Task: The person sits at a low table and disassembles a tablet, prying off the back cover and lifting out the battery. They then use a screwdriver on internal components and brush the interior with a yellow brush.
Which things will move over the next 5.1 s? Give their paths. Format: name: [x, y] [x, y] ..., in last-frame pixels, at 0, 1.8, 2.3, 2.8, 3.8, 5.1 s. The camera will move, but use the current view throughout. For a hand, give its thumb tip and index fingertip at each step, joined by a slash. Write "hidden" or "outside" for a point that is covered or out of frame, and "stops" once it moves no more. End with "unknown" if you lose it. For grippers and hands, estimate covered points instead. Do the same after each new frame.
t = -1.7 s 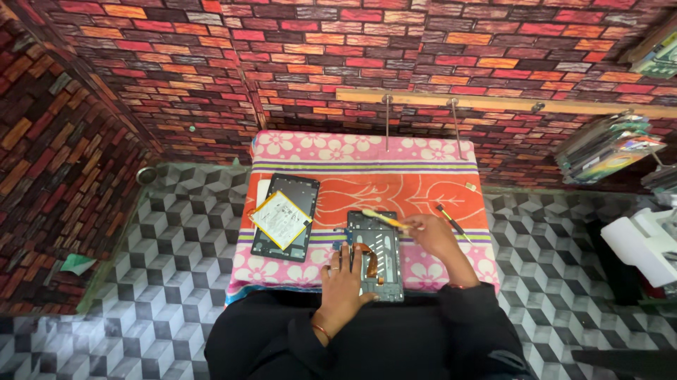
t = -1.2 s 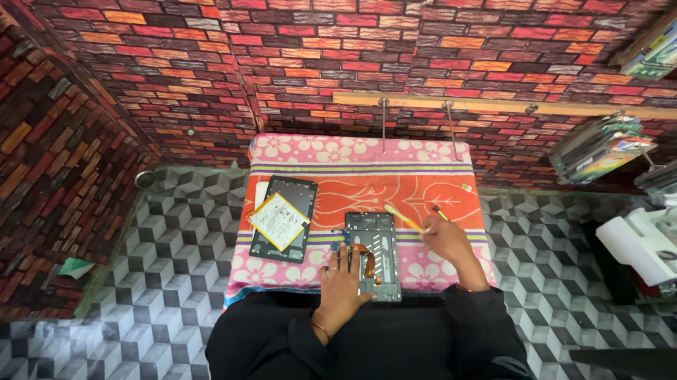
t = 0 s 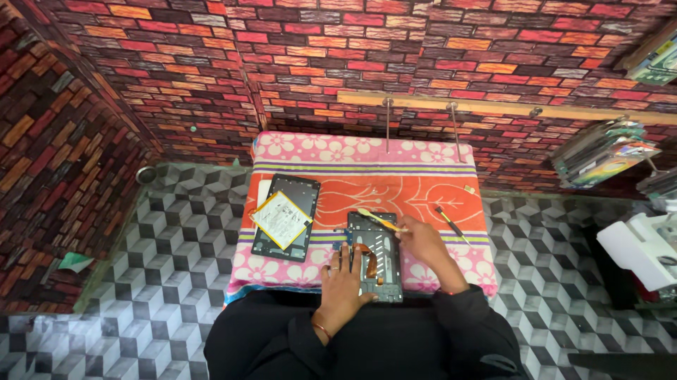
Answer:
yellow toothbrush: [383, 222] [401, 226] [397, 235] [402, 229] [369, 266] [377, 255]
right hand: [390, 232]/[392, 226] [412, 237]/[412, 228] [411, 247]/[410, 236] [413, 246]/[410, 233] [384, 273]/[378, 265] [388, 262]/[384, 260]

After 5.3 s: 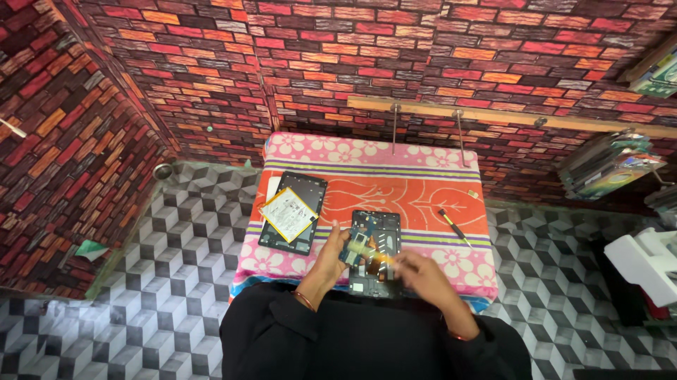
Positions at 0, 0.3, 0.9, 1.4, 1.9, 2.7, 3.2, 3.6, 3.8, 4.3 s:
yellow toothbrush: [379, 255] [378, 247] [374, 259] [373, 265] [382, 256] [386, 243] [387, 239] [394, 240] [391, 252] [402, 244]
left hand: [336, 217]/[370, 228] [336, 216]/[369, 228] [335, 217]/[368, 229] [334, 216]/[369, 228] [352, 224]/[369, 229] [352, 224]/[370, 236] [363, 232]/[373, 236] [358, 228]/[369, 236] [353, 226]/[368, 235] [349, 223]/[362, 229]
right hand: [391, 262]/[387, 260] [391, 258]/[387, 254] [389, 265]/[385, 263] [387, 271]/[385, 270] [393, 266]/[391, 265] [397, 253]/[394, 250] [401, 248]/[399, 243] [407, 251]/[404, 246] [405, 261]/[400, 255] [410, 255]/[409, 253]

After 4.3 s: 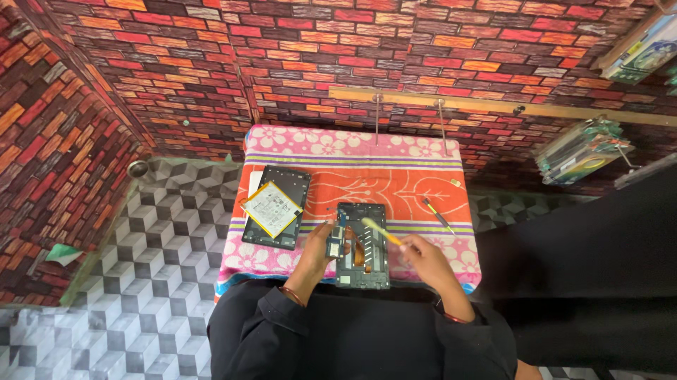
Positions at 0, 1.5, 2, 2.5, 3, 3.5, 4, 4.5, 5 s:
yellow toothbrush: [387, 234] [402, 233] [388, 245] [363, 239] [361, 234] [360, 237] [363, 277] [406, 280] [382, 276]
blue circuit board: [337, 236] [360, 213] stops
right hand: [396, 245]/[395, 243] [411, 243]/[410, 240] [399, 253]/[397, 249] [375, 253]/[369, 238] [370, 243]/[367, 231] [370, 245]/[364, 232] [376, 284]/[365, 272] [421, 284]/[409, 278] [393, 279]/[383, 269]

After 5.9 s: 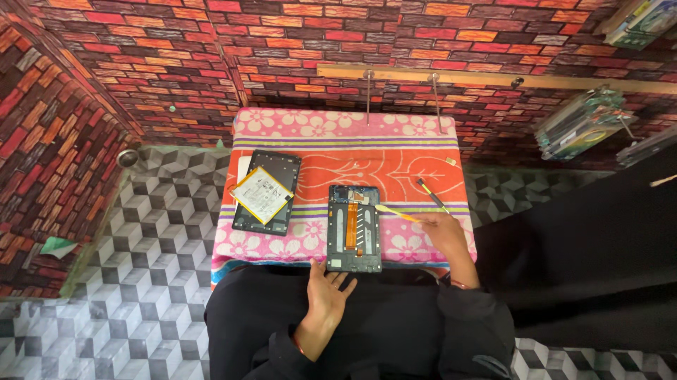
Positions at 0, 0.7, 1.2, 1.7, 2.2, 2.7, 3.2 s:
yellow toothbrush: [403, 215] [401, 220] [395, 255] [384, 258] [366, 249] [361, 252] [388, 242]
right hand: [415, 221]/[410, 208] [411, 227]/[405, 216] [411, 259]/[400, 254] [400, 261]/[391, 253] [384, 253]/[376, 244] [378, 256]/[371, 248] [404, 246]/[396, 236]

